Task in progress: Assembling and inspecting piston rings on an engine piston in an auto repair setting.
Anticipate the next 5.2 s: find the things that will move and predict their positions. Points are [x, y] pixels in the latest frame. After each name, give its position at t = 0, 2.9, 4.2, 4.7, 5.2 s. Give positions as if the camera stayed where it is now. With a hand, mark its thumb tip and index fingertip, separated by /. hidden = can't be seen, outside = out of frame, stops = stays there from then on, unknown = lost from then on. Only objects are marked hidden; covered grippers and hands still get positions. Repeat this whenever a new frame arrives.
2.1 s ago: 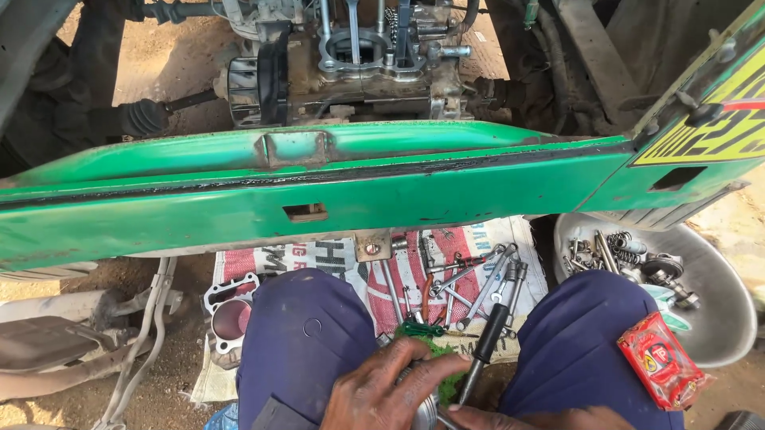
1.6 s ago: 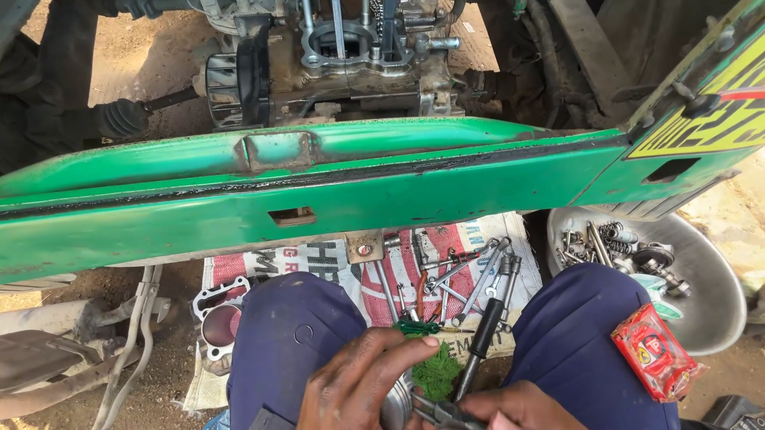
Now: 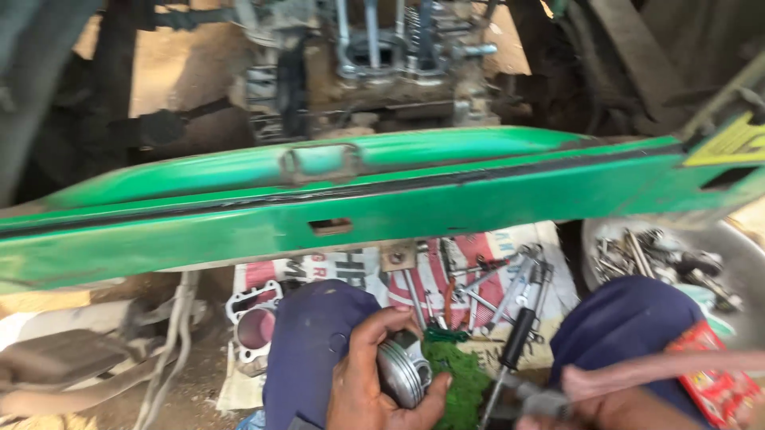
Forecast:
silver engine piston: [404, 368] [335, 399] hidden hidden [415, 387]
green cotton waste rag: [458, 382] [458, 382] hidden [460, 359] [598, 255]
left hand: [443, 377]/[397, 312] [277, 340]/[328, 357] unknown
right hand: [567, 425]/[563, 413] [584, 401]/[570, 395] [586, 291]/[587, 243] [507, 367]/[481, 343] [697, 264]/[699, 217]

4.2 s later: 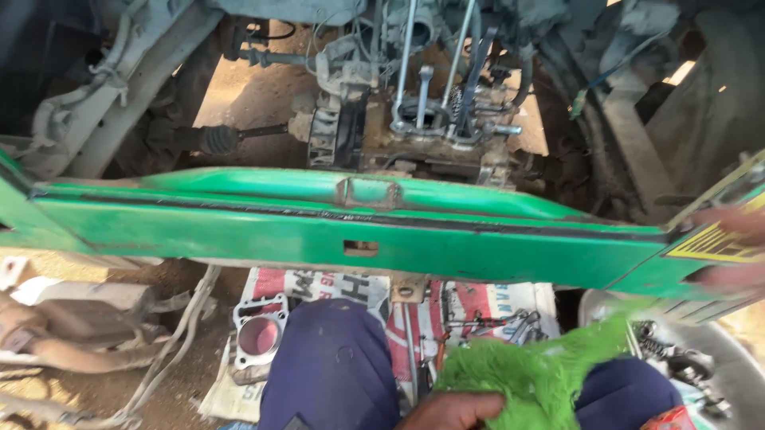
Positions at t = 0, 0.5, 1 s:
green cotton waste rag: hidden [464, 403] [612, 321]
right hand: [600, 346]/[603, 305] [513, 415]/[489, 388] [701, 337]/[705, 297]

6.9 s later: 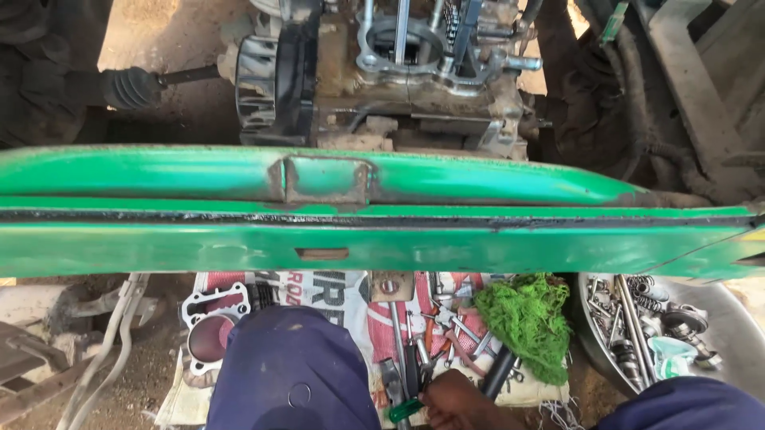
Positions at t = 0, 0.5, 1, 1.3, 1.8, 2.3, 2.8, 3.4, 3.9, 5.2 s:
red piston ring packet: hidden hidden [469, 429] outside outside outside outside outside outside outside
green-handled screwdriver: [408, 410] [459, 399] [548, 380] outside outside outside outside outside outside outside
right hand: [422, 393]/[425, 399] [514, 346]/[512, 314] [590, 416]/[568, 377] outside outside outside outside outside/[487, 429] outside outside

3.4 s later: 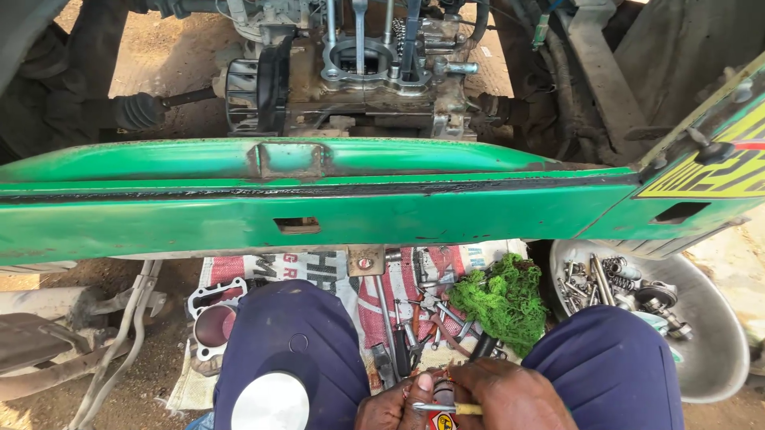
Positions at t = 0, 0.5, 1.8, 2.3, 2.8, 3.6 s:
red piston ring packet: [442, 406] [440, 406] [439, 395] [444, 393] [444, 402] [460, 411]
green-handled screwdriver: [464, 408] [475, 402] [456, 415] hidden hidden [553, 376]
left hand: [424, 379]/[435, 379] [417, 370]/[434, 375] [423, 379]/[430, 409] [415, 367]/[424, 386] [423, 377]/[429, 395] [431, 395]/[418, 429]
right hand: [463, 419]/[452, 371] [462, 410]/[446, 367] [433, 423]/[436, 405] unknown

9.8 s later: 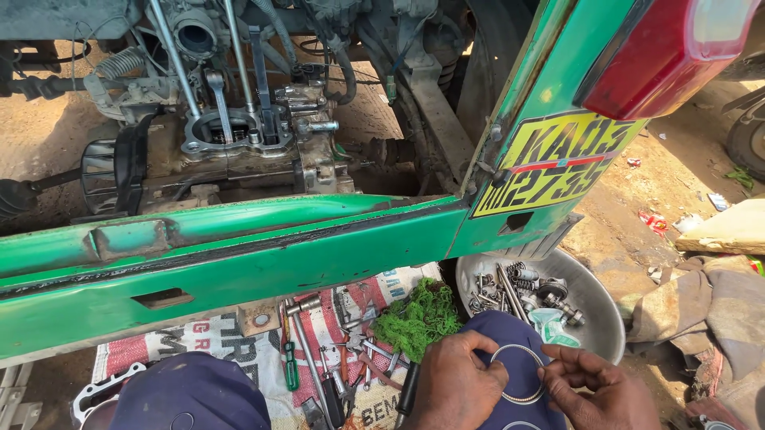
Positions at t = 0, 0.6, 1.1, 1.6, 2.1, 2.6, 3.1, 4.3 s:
thin steel piston ring: hidden [536, 366] [574, 359] [521, 367] [518, 369] [456, 350] [398, 408] hidden
thin steel piston ring: hidden [538, 366] [576, 359] [537, 360] [534, 366] [564, 359] [554, 403] hidden
left hand: [501, 371]/[492, 358] [506, 363]/[500, 369] [517, 373]/[492, 340] [503, 353]/[500, 353] [493, 359]/[492, 362] [426, 349]/[426, 345] [369, 407]/[367, 405] outside
right hand: [545, 372]/[548, 357] [574, 374]/[558, 360] [617, 369]/[598, 362] [583, 379]/[567, 366] [568, 379]/[559, 383] [595, 361]/[589, 355] [583, 392]/[577, 381] [526, 362]/[531, 345]

